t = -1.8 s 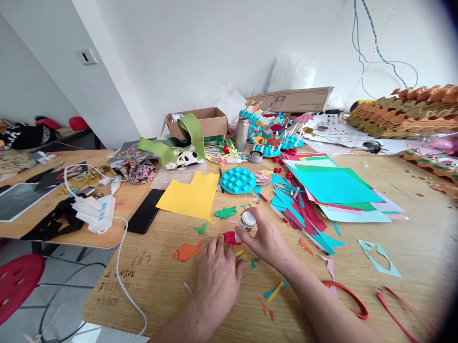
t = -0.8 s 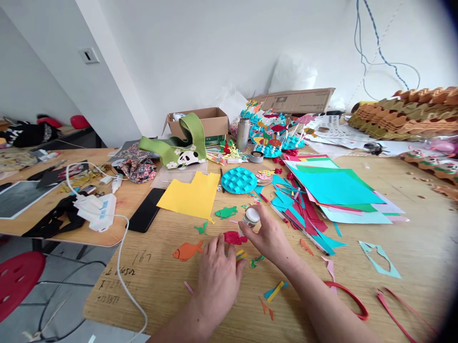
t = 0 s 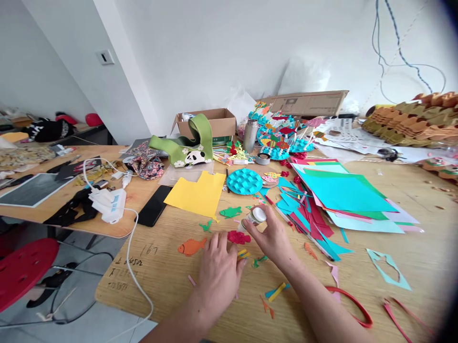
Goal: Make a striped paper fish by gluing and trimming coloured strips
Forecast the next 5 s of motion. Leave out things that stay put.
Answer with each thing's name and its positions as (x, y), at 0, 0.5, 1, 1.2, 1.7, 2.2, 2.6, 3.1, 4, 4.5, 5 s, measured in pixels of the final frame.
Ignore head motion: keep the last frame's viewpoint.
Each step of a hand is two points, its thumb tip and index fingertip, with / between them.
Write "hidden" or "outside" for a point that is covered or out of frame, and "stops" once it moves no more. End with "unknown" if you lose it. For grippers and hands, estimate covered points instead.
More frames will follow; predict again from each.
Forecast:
white glue bottle: (256, 217) (247, 222) (244, 224) (247, 222) (246, 223) (253, 220) (250, 220) (247, 220) (255, 217) (254, 217) (259, 216)
left hand: (242, 259)/(238, 248) (238, 260)/(235, 243) (224, 257)/(233, 248) stops
right hand: (245, 220)/(251, 215) (237, 225)/(242, 219) (236, 227)/(241, 221) (238, 226)/(243, 222) (239, 227)/(244, 222) (242, 223)/(248, 218) (240, 224)/(246, 217) (237, 224)/(243, 216) (242, 220)/(249, 216) (245, 220)/(251, 216) (250, 217)/(256, 214)

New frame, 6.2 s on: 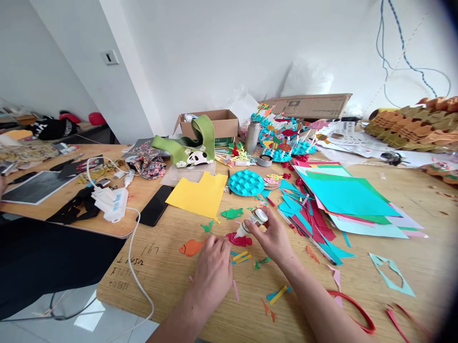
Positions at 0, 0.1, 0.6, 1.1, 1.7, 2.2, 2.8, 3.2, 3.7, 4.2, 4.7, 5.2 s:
white glue bottle: (254, 220) (252, 220) (251, 222) (249, 223) (257, 221) (279, 209) (365, 204) (318, 207) (289, 219) (284, 221) stops
left hand: (221, 258)/(233, 248) (221, 258)/(233, 248) (219, 258)/(232, 248) (219, 257)/(232, 246) (219, 258)/(233, 245) (219, 259)/(233, 246) (218, 254)/(232, 245) (216, 246)/(229, 243) (216, 245)/(227, 243) (216, 250)/(230, 242) (217, 252)/(231, 235) (216, 253)/(230, 235)
right hand: (245, 220)/(251, 217) (244, 221)/(250, 217) (243, 221)/(249, 220) (242, 222)/(249, 222) (250, 218)/(257, 218) (283, 202)/(281, 204) (384, 196)/(349, 194) (325, 205)/(315, 204) (289, 221)/(288, 217) (281, 227)/(287, 222) (297, 229)/(298, 222) (286, 243)/(291, 252)

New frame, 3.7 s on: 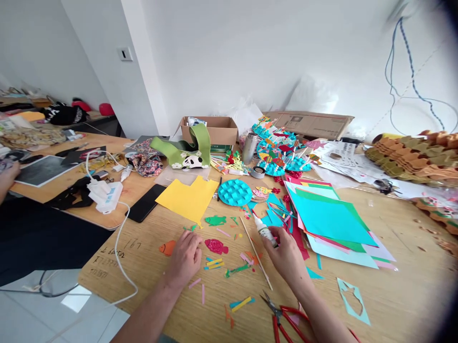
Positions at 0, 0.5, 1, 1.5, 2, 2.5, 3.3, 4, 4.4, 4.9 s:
thin wooden stick: (255, 252) (255, 252) (255, 252) (255, 252) (257, 249) (260, 247) (276, 229) (239, 227) (222, 224) (221, 226)
left hand: (193, 248)/(204, 248) (193, 253)/(206, 248) (193, 255)/(208, 241) (192, 256)/(208, 241) (193, 256)/(208, 241) (192, 256)/(207, 241) (192, 256)/(206, 243) (197, 257)/(210, 246) stops
right hand: (265, 236)/(266, 231) (258, 240)/(265, 236) (269, 244)/(273, 238) (260, 256)/(264, 265) (262, 255)/(265, 267) (266, 247)/(260, 243) (272, 232)/(269, 232) (230, 230)/(229, 235) (215, 228)/(214, 234) (214, 229)/(213, 235)

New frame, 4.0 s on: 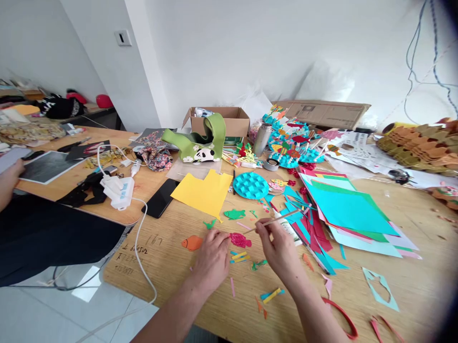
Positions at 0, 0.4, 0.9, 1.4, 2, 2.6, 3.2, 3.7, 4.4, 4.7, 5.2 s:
thin wooden stick: (270, 222) (249, 219) (248, 220) (248, 220) (251, 218) (256, 219) (253, 221) (253, 222) (254, 220) (256, 221) (259, 220)
right hand: (259, 225)/(258, 229) (241, 223)/(241, 229) (240, 224)/(240, 230) (241, 224)/(241, 229) (245, 223)/(243, 229) (248, 223)/(248, 229) (243, 225)/(242, 231) (244, 225)/(242, 229) (245, 224)/(244, 230) (247, 223)/(247, 229) (251, 223)/(252, 231)

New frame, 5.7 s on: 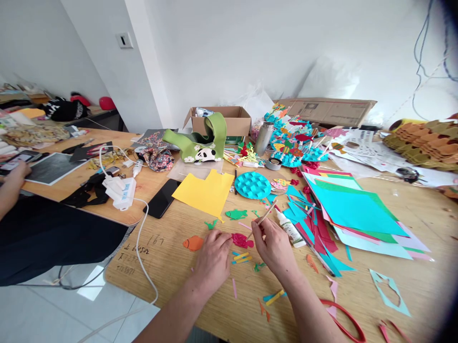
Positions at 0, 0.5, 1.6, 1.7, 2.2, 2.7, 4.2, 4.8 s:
right hand: (254, 223)/(255, 232) (247, 227)/(247, 234) (244, 229)/(244, 236) (244, 228)/(244, 236) (243, 229)/(243, 236) (244, 227)/(244, 233) (251, 225)/(251, 231) (250, 226)/(250, 233)

